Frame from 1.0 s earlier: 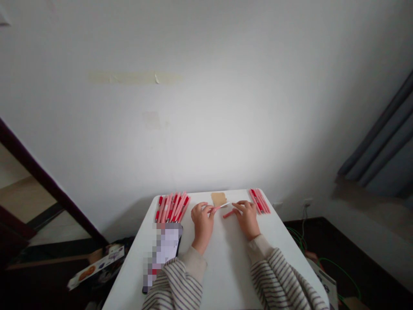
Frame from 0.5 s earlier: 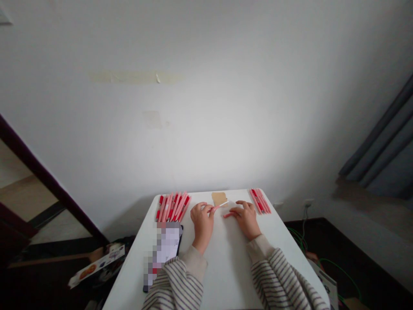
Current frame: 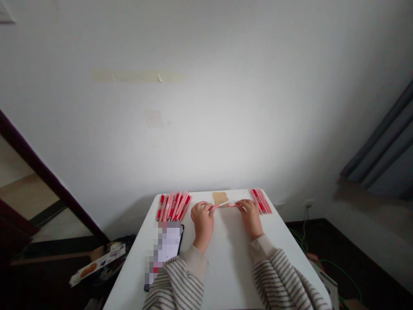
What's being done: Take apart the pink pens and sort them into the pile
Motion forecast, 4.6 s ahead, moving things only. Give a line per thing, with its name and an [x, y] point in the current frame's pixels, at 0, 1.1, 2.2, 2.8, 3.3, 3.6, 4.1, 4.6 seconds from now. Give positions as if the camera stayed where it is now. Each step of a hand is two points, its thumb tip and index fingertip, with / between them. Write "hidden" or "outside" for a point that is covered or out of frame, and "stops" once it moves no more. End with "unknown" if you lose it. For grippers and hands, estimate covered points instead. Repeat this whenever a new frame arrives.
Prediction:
right hand: [238, 203]/[235, 204] [235, 206]/[232, 205] [234, 206]/[230, 207] stops

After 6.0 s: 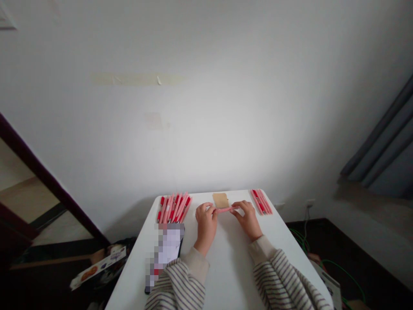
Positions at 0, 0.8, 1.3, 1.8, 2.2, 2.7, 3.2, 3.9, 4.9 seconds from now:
pink pen: [221, 210] [221, 210] [221, 211] [221, 210] [221, 210] [229, 208] [246, 210] stops
left hand: [216, 210]/[217, 210] [218, 211]/[219, 211] [217, 211]/[218, 212] [218, 210]/[218, 211] [218, 210]/[218, 210] [225, 213]/[223, 212] [222, 220]/[223, 213] stops
right hand: [231, 209]/[232, 207] [231, 209]/[231, 209] [231, 209]/[231, 211] [231, 209]/[231, 211] [231, 209]/[232, 210] [237, 205]/[237, 207] [260, 198]/[251, 205] [258, 199]/[252, 208] [259, 197]/[252, 200]

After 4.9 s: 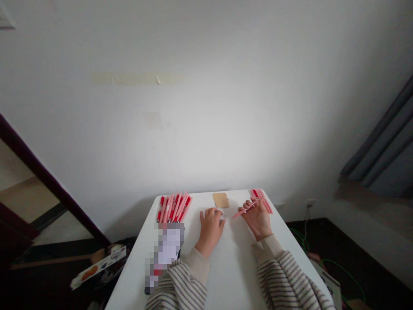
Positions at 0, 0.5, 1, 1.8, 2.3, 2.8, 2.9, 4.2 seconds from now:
pink pen: [247, 208] [247, 204] [246, 200] [245, 205] stops
small brown paper square: [221, 201] [221, 200] [220, 205] [225, 213] [228, 216] stops
left hand: [223, 221]/[223, 215] [223, 217]/[221, 207] [222, 218]/[223, 210] [224, 220]/[225, 214] stops
right hand: [260, 197]/[254, 200] [250, 199]/[251, 194] [251, 198]/[249, 198] [237, 205]/[235, 203] [236, 206]/[235, 207] [235, 209]/[234, 210] stops

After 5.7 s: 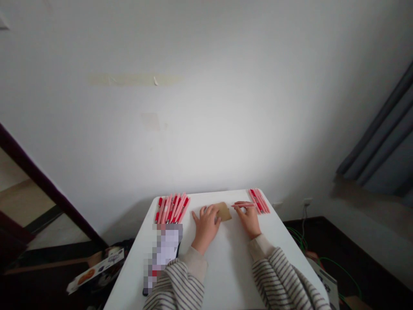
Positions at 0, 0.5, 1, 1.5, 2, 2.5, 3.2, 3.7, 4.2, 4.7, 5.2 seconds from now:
pink pen: [244, 205] [242, 206] [242, 205] [247, 206] [246, 210] [245, 206] [226, 211] [228, 211] [230, 209] [242, 201] [251, 201]
small brown paper square: [222, 212] [214, 207] [214, 205] stops
left hand: [219, 219]/[219, 210] [210, 213]/[214, 207] [210, 212]/[213, 205] [215, 214]/[215, 207] [227, 221]/[227, 215] [225, 219]/[225, 213] [219, 212]/[221, 208] [213, 210]/[215, 207] [216, 207]/[218, 202] [230, 197]/[229, 192] [244, 196]/[242, 190]
right hand: [236, 204]/[233, 205] [234, 206]/[232, 206] [236, 202]/[232, 205] [244, 201]/[241, 197] [259, 199]/[250, 211] [248, 198]/[239, 198] [229, 213]/[226, 211] [237, 213]/[232, 211] [240, 211]/[236, 210] [251, 209]/[248, 206] [257, 208]/[255, 206]

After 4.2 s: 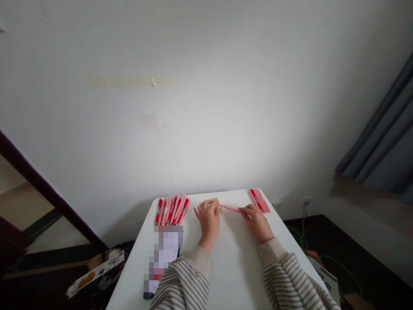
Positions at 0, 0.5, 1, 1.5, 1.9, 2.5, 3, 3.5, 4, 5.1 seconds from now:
pink pen: [232, 209] [244, 201] [253, 201] stops
left hand: [218, 208]/[219, 203] [231, 197]/[230, 192] [245, 196]/[243, 191] [249, 197]/[247, 192] [250, 197]/[247, 192] [251, 198]/[248, 194] [251, 198]/[249, 193] [246, 198]/[246, 194] [226, 204]/[225, 200] [193, 213]/[193, 208]
right hand: [242, 212]/[237, 210] [253, 209]/[250, 206] [259, 208]/[256, 206] [258, 211]/[257, 209] [260, 212]/[257, 211] [261, 208]/[259, 210] [261, 208]/[258, 209] [261, 208]/[259, 208] [244, 209]/[241, 209] [226, 210]/[223, 208]

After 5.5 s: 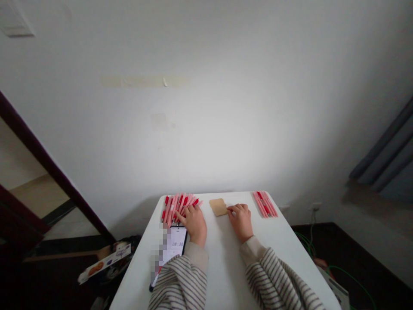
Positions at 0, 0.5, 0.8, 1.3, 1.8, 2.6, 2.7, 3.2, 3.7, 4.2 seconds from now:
pink pen: [196, 208] [202, 205] [213, 209] [227, 214] [229, 212] [225, 213] stops
left hand: [196, 210]/[197, 208] [202, 208]/[203, 203] [212, 211]/[215, 205] [222, 216]/[227, 210] [219, 216]/[220, 213] [213, 213]/[216, 212] [213, 213]/[215, 213] [216, 213]/[217, 210] stops
right hand: [229, 211]/[227, 209] [234, 210]/[231, 209] [235, 210]/[233, 206] [232, 211]/[230, 210] [240, 207]/[237, 207] [235, 210]/[233, 210] [234, 210]/[233, 210] [237, 207]/[235, 208] stops

